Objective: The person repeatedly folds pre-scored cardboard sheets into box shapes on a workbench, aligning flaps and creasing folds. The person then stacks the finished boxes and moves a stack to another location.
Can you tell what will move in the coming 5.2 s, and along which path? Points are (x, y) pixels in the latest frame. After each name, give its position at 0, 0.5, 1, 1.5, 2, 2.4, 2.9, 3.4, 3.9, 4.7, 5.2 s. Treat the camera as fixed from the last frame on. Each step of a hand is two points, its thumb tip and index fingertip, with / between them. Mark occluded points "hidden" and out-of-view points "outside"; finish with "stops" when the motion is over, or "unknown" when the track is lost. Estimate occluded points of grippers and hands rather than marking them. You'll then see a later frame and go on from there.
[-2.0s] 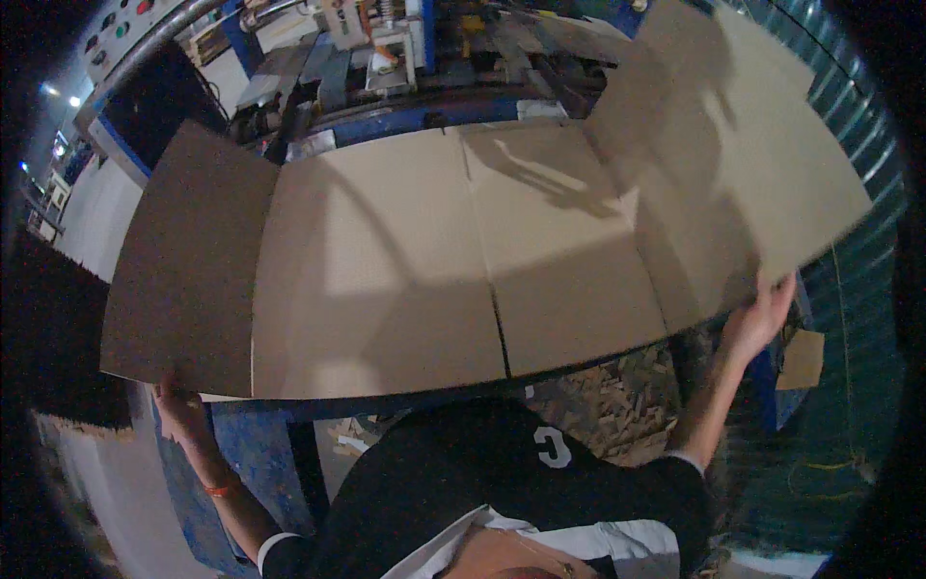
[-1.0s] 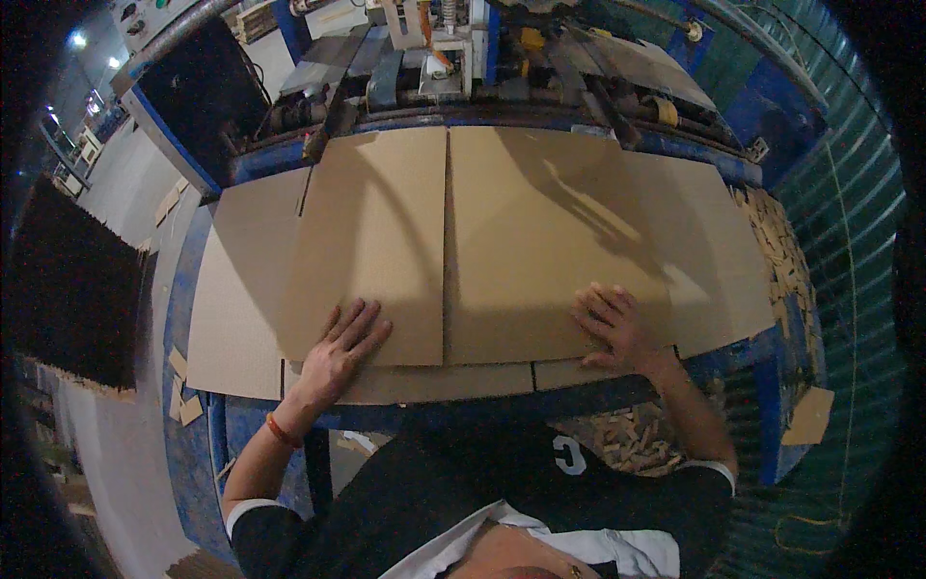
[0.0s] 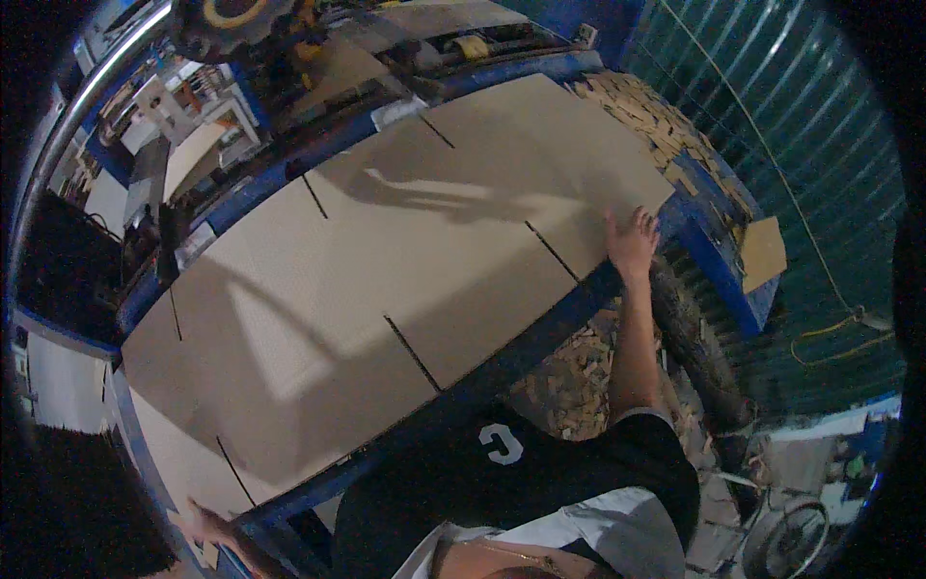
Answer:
slotted brown cardboard sheet: (379, 272) (349, 290) (302, 320) (311, 305) (331, 335) (322, 313) (317, 279) (298, 218) (303, 197) (303, 197) hidden
slotted brown cardboard sheet: hidden hidden hidden (558, 188) (558, 188) (558, 188) (558, 188) (558, 188) (558, 188) (368, 287) (381, 316)
left hand: (173, 479)/(154, 498) (179, 488)/(167, 491) (173, 501)/(161, 503) (159, 489)/(151, 500) (268, 488)/(253, 463) (285, 448)/(279, 414) (255, 431)/(252, 390) (229, 350)/(224, 319) (196, 410)/(166, 413) (176, 520)/(155, 514) (200, 498)/(189, 487)
right hand: (601, 212)/(629, 200) (614, 211)/(628, 203) (675, 172)/(667, 160) (654, 106)/(662, 95) (510, 366)/(489, 361) (490, 348)/(463, 314) (486, 314)/(458, 279) (441, 240)/(414, 231) (514, 201)/(527, 165) (556, 188)/(576, 159) (655, 253)/(665, 226)

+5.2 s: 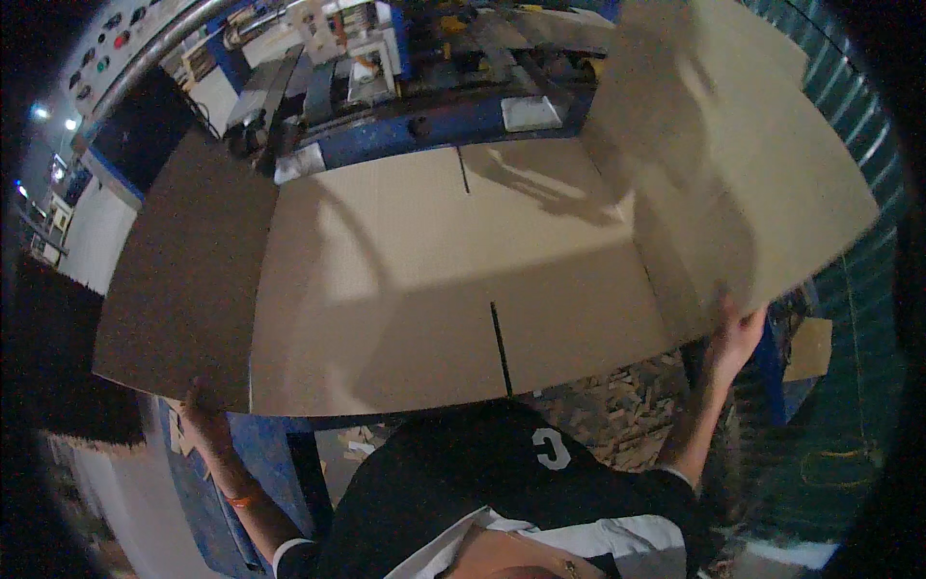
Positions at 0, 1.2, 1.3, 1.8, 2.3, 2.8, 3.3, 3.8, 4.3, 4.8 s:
slotted brown cardboard sheet: (463, 275) (394, 161) (392, 147) (287, 82) hidden hidden hidden hidden hidden hidden
left hand: (204, 387)/(199, 373) (314, 245)/(312, 210) (316, 217)/(313, 182) (295, 390)/(277, 345) (330, 495)/(293, 489) (325, 500)/(291, 493) (324, 500)/(294, 494) (327, 547)/(329, 548) outside outside
right hand: (719, 303)/(735, 282) (520, 228)/(512, 212) (514, 202)/(507, 188) (294, 124)/(271, 91) (132, 74)/(116, 50) (136, 63)/(120, 44) (162, 33)/(162, 2) (211, 400)/(191, 399) outside outside

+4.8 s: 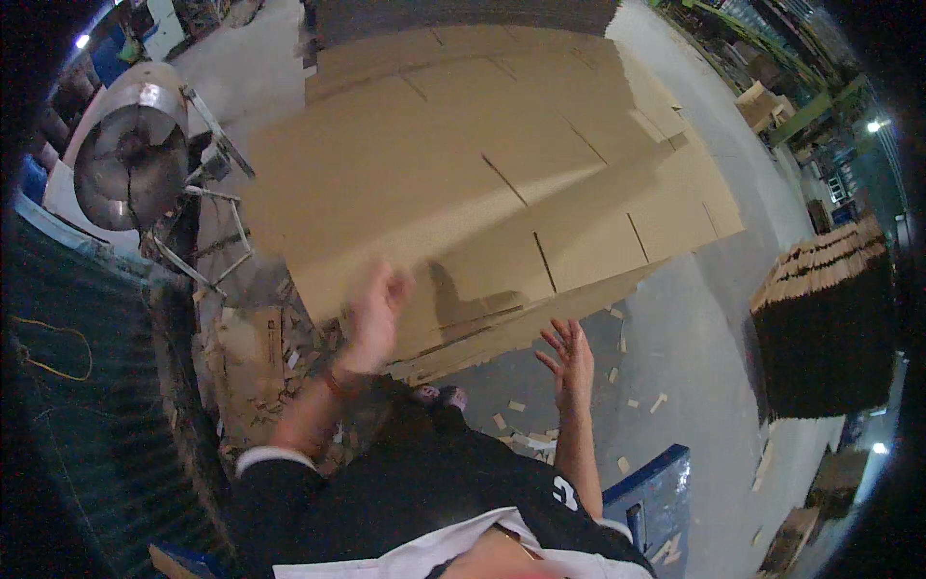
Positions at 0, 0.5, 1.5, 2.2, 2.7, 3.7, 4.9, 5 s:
slotted brown cardboard sheet: (456, 181) (515, 233) hidden hidden hidden hidden hidden hidden
bundle of flat cardboard sheets: (528, 261) (528, 261) (511, 245) (548, 219) (515, 179) (579, 305) (435, 352) (406, 385)
left hand: (375, 265)/(386, 264) (377, 343)/(384, 369) (348, 285)/(356, 286) (406, 161)/(409, 176) (403, 67)/(408, 83) (359, 283)/(442, 222) (477, 227)/(485, 258) (463, 243)/(471, 274)
right hand: (574, 333)/(572, 319) (577, 298)/(585, 296) (575, 360)/(564, 358) (524, 353)/(528, 350) (520, 331)/(515, 325) (643, 6)/(719, 130) unknown

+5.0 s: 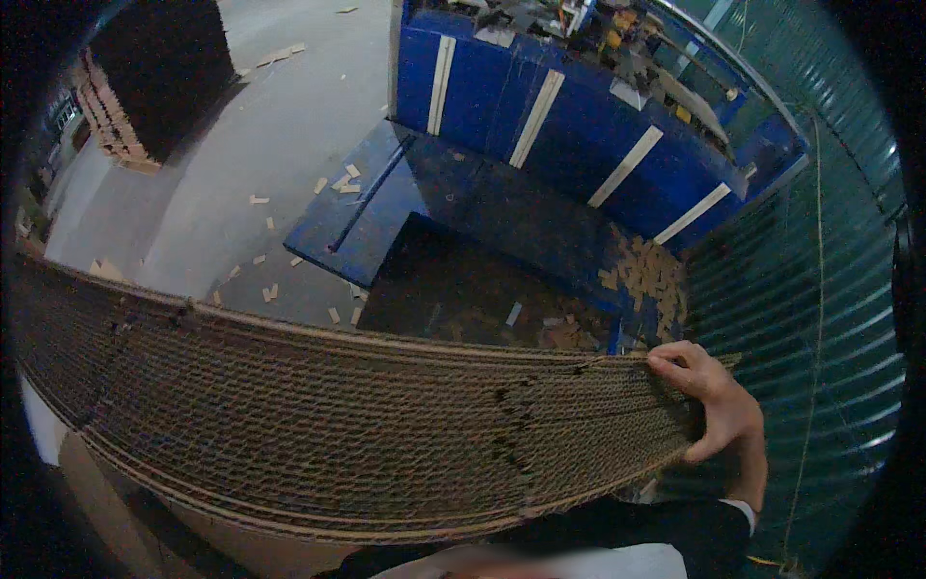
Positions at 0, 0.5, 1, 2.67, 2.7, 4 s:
bundle of flat cardboard sheets: (369, 427) (486, 217) (488, 228) stops
left hand: (275, 468)/(287, 445) (450, 292)/(469, 283) (468, 358)/(475, 368) unknown
right hand: (679, 471)/(650, 364) (684, 224)/(683, 198) (535, 282)/(516, 290) unknown

